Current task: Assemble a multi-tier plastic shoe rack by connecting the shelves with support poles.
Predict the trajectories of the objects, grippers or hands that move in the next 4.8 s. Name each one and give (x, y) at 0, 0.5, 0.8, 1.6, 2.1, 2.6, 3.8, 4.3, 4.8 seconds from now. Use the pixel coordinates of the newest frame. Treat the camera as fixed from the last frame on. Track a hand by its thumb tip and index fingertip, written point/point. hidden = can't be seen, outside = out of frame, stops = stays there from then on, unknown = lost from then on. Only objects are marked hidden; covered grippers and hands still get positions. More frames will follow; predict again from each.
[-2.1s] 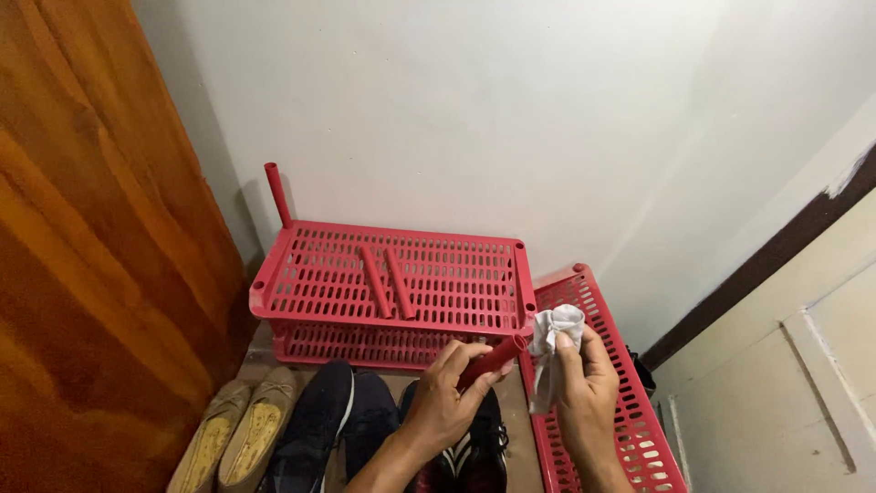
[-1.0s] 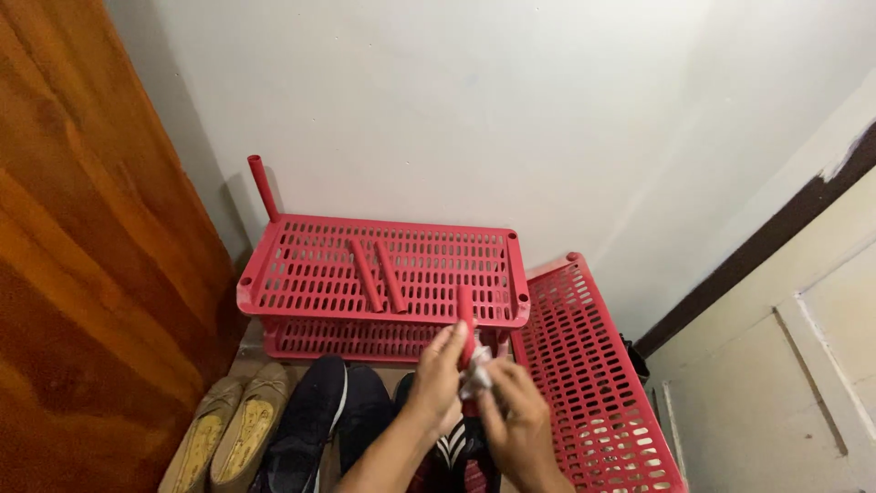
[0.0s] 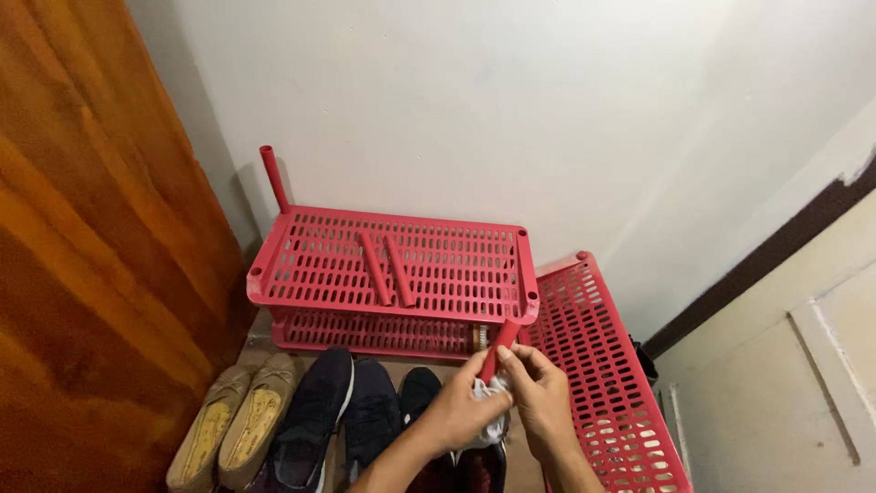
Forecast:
red plastic support pole: (493, 366) (570, 338) (519, 381) (535, 362) (520, 370) (542, 362) (520, 370) (541, 356) (522, 368)
white wiping cloth: (489, 408) (468, 395) (486, 369) (513, 374) (499, 339) (514, 386) (503, 339) (508, 378) (498, 357)
left hand: (510, 391)/(509, 353) (479, 381)/(473, 360) (502, 353)/(501, 351) (514, 377)/(521, 359) (504, 343)/(504, 316) (522, 401)/(524, 373) (506, 349)/(510, 324) (514, 398)/(519, 371) (508, 379)/(509, 351)
right hand: (506, 353)/(498, 349) (601, 321)/(592, 330) (522, 342)/(527, 321) (550, 330)/(543, 321) (521, 356)/(506, 344) (554, 336)/(552, 338) (531, 357)/(504, 342) (572, 328)/(547, 319) (536, 344)/(518, 343)

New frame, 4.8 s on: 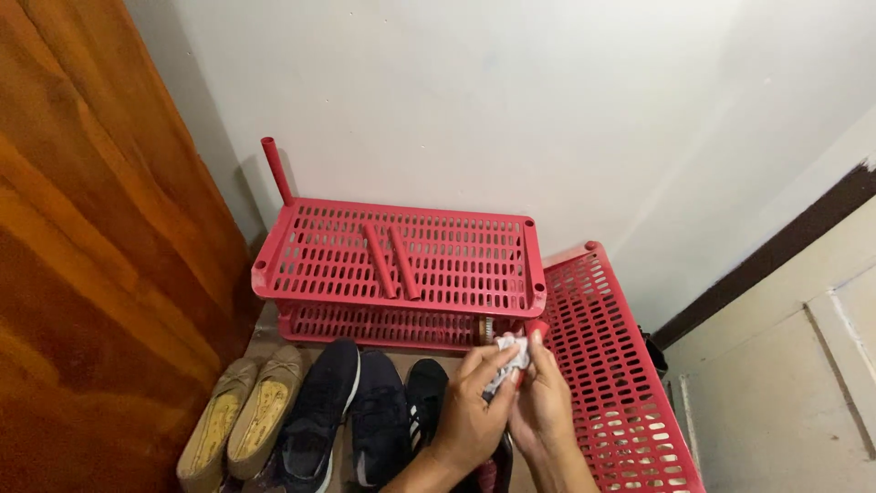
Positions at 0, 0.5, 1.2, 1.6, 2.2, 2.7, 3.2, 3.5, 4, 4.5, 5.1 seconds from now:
red plastic support pole: (527, 363) (545, 364) (553, 328) (568, 304) (555, 199) (565, 194) (558, 196) (550, 196) stops
white wiping cloth: (508, 360) (508, 388) (474, 301) (475, 259) (476, 227) (476, 227) (476, 227) (476, 227) (476, 227) (476, 227) (437, 254)
left hand: (513, 375)/(515, 346) (527, 396)/(529, 374) (483, 320)/(474, 292) (481, 294)/(472, 254) (535, 228)/(537, 219) (529, 223)/(540, 204) (528, 234)/(535, 211) (528, 237)/(533, 208) (532, 241)/(532, 206) (493, 237)/(491, 223) (401, 260)/(384, 252)
right hand: (541, 339)/(523, 337) (583, 324)/(552, 318) (561, 320)/(553, 324) (575, 302)/(572, 309) (543, 214)/(548, 209) (553, 201)/(562, 207) (547, 206)/(558, 206) (540, 208)/(553, 209) (540, 208)/(553, 210) (531, 228)/(557, 200) (443, 286)/(453, 271)

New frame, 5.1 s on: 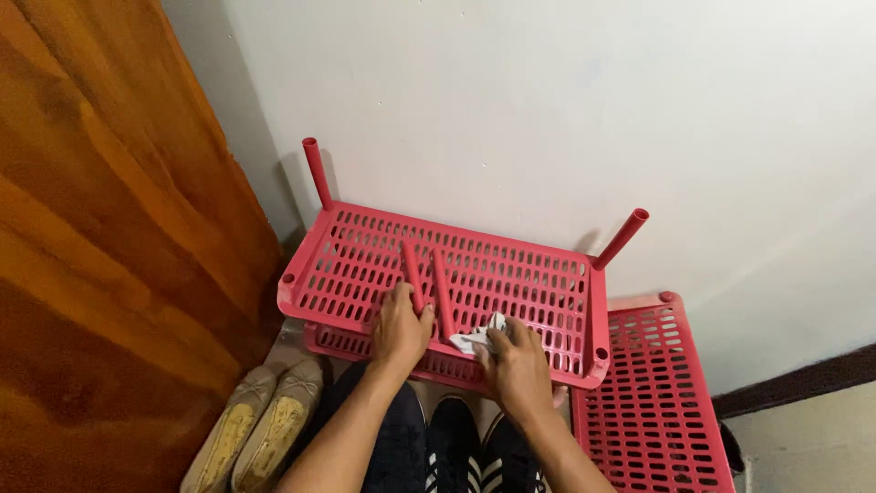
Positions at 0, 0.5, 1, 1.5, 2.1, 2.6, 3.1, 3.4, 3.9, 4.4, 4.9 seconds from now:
red plastic support pole: (413, 283) (451, 317) (481, 376) (505, 427) (497, 413) (513, 456) (506, 457) (496, 430) (511, 473) (522, 486) (482, 420)
white wiping cloth: (480, 337) (505, 337) outside outside outside outside outside outside outside outside outside
left hand: (431, 305)/(412, 293) (443, 337)/(447, 317) (457, 391)/(480, 371) (486, 447)/(504, 418) (471, 423)/(501, 421) (497, 463)/(517, 430) (498, 458)/(518, 445) (466, 428)/(494, 437) outside/(515, 453) outside/(522, 464) (466, 413)/(502, 421)
right hand: (478, 349)/(492, 330) (515, 336)/(520, 323) (470, 458)/(470, 429) (520, 462)/(524, 427) (513, 472)/(528, 430) (540, 474)/(550, 432) (538, 469)/(551, 433) outside (604, 486)/(614, 435) (624, 447)/(626, 405) outside/(493, 488)

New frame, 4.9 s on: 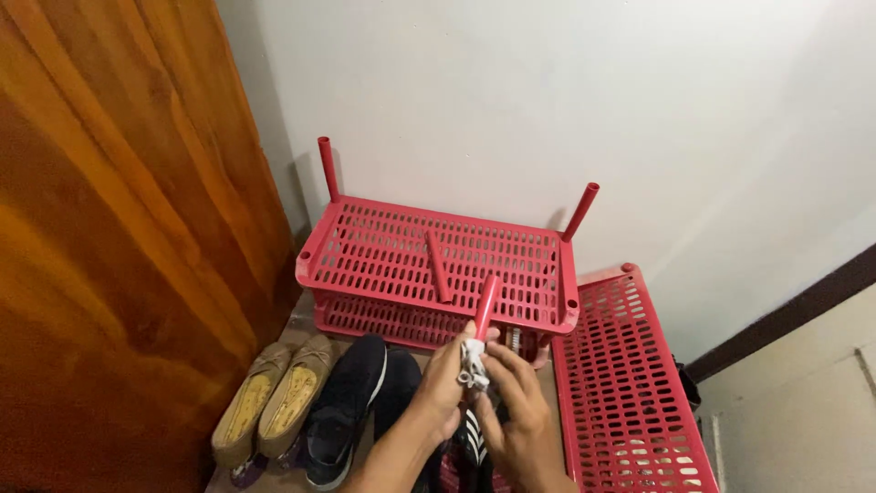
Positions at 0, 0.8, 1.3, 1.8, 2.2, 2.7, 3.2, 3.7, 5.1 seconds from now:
red plastic support pole: (479, 336) (485, 351) (493, 361) (475, 346) (486, 365) (474, 361) (475, 374) (473, 366) (483, 384)
white wiping cloth: (472, 366) (488, 357) (524, 340) (472, 384) (514, 337) (481, 369) (507, 330) (477, 365) (522, 334)
left hand: (466, 330)/(495, 338) (475, 337)/(495, 345) (485, 346)/(503, 341) (470, 330)/(484, 343) (484, 349)/(497, 335) (471, 343)/(492, 341) (476, 346)/(494, 342) (463, 344)/(487, 344) (482, 356)/(503, 347)
right hand: (483, 395)/(488, 358) (502, 384)/(500, 348) (528, 353)/(528, 324) (485, 411)/(481, 371) (519, 355)/(519, 323) (489, 395)/(492, 355) (512, 349)/(513, 312) (487, 390)/(486, 352) (526, 351)/(535, 319)

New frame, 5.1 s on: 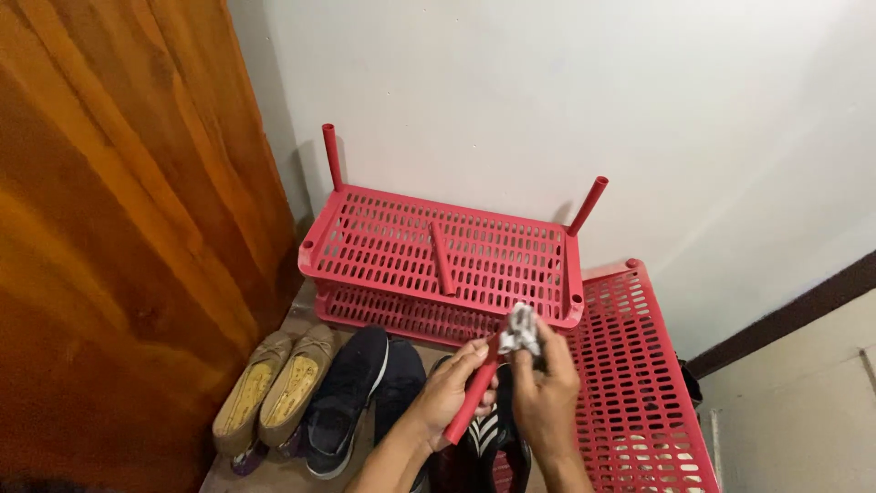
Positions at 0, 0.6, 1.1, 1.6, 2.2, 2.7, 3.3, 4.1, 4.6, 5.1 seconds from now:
red plastic support pole: (480, 381) (476, 364) (476, 362) (481, 371) (497, 364) (504, 371) (479, 335) (507, 338) (487, 337) (488, 341)
white wiping cloth: (520, 331) (489, 358) (484, 355) (495, 363) (536, 345) (527, 344) (488, 367) (522, 359) (547, 386) (545, 378)
left hand: (480, 352)/(500, 344) (469, 334)/(486, 329) (470, 331)/(493, 334) (473, 340)/(491, 336) (505, 376)/(505, 350) (504, 368)/(509, 356) (464, 313)/(481, 313) (502, 322)/(525, 321) (475, 311)/(495, 319) (471, 314)/(489, 324)
right hand: (524, 348)/(534, 317) (492, 379)/(497, 343) (493, 373)/(495, 344) (498, 381)/(500, 348) (544, 356)/(540, 331) (526, 360)/(525, 330) (484, 385)/(488, 356) (516, 375)/(522, 350) (550, 395)/(548, 375) (540, 391)/(546, 369)

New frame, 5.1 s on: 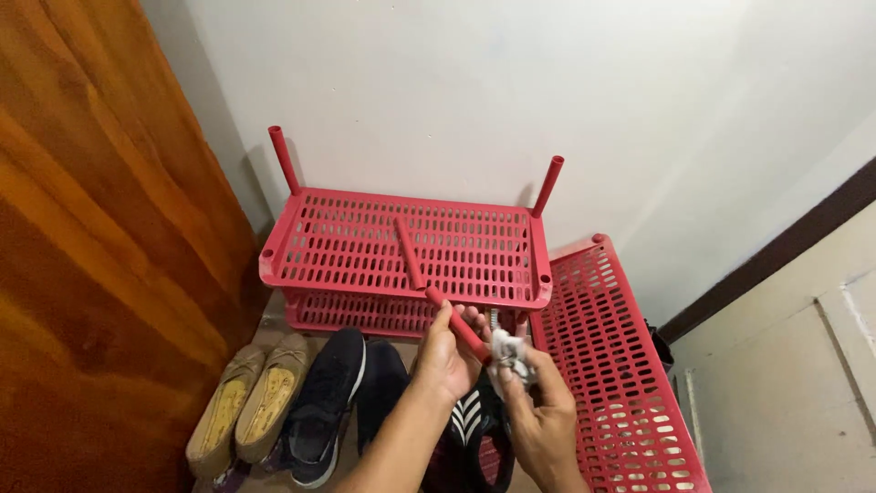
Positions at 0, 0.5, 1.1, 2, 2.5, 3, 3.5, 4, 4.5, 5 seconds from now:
red plastic support pole: (460, 327) (476, 335) (488, 358) (481, 354) (466, 343) (460, 344) (476, 336) (458, 328) (407, 302) (333, 263)
white wiping cloth: (509, 356) (485, 352) (501, 333) (521, 324) (506, 334) (493, 348) (518, 318) (479, 344) (473, 347) (352, 296)
left hand: (440, 303)/(459, 310) (466, 305)/(484, 305) (482, 329)/(497, 332) (487, 338)/(497, 326) (462, 321)/(473, 310) (464, 329)/(477, 319) (482, 349)/(479, 325) (459, 320)/(464, 312) (405, 301)/(408, 295) (314, 275)/(318, 267)
right hand: (506, 370)/(510, 347) (491, 368)/(499, 343) (501, 354)/(509, 333) (517, 326)/(523, 304) (508, 338)/(505, 320) (497, 354)/(489, 337) (531, 316)/(517, 302) (486, 343)/(475, 335) (471, 324)/(464, 333) (336, 297)/(345, 291)

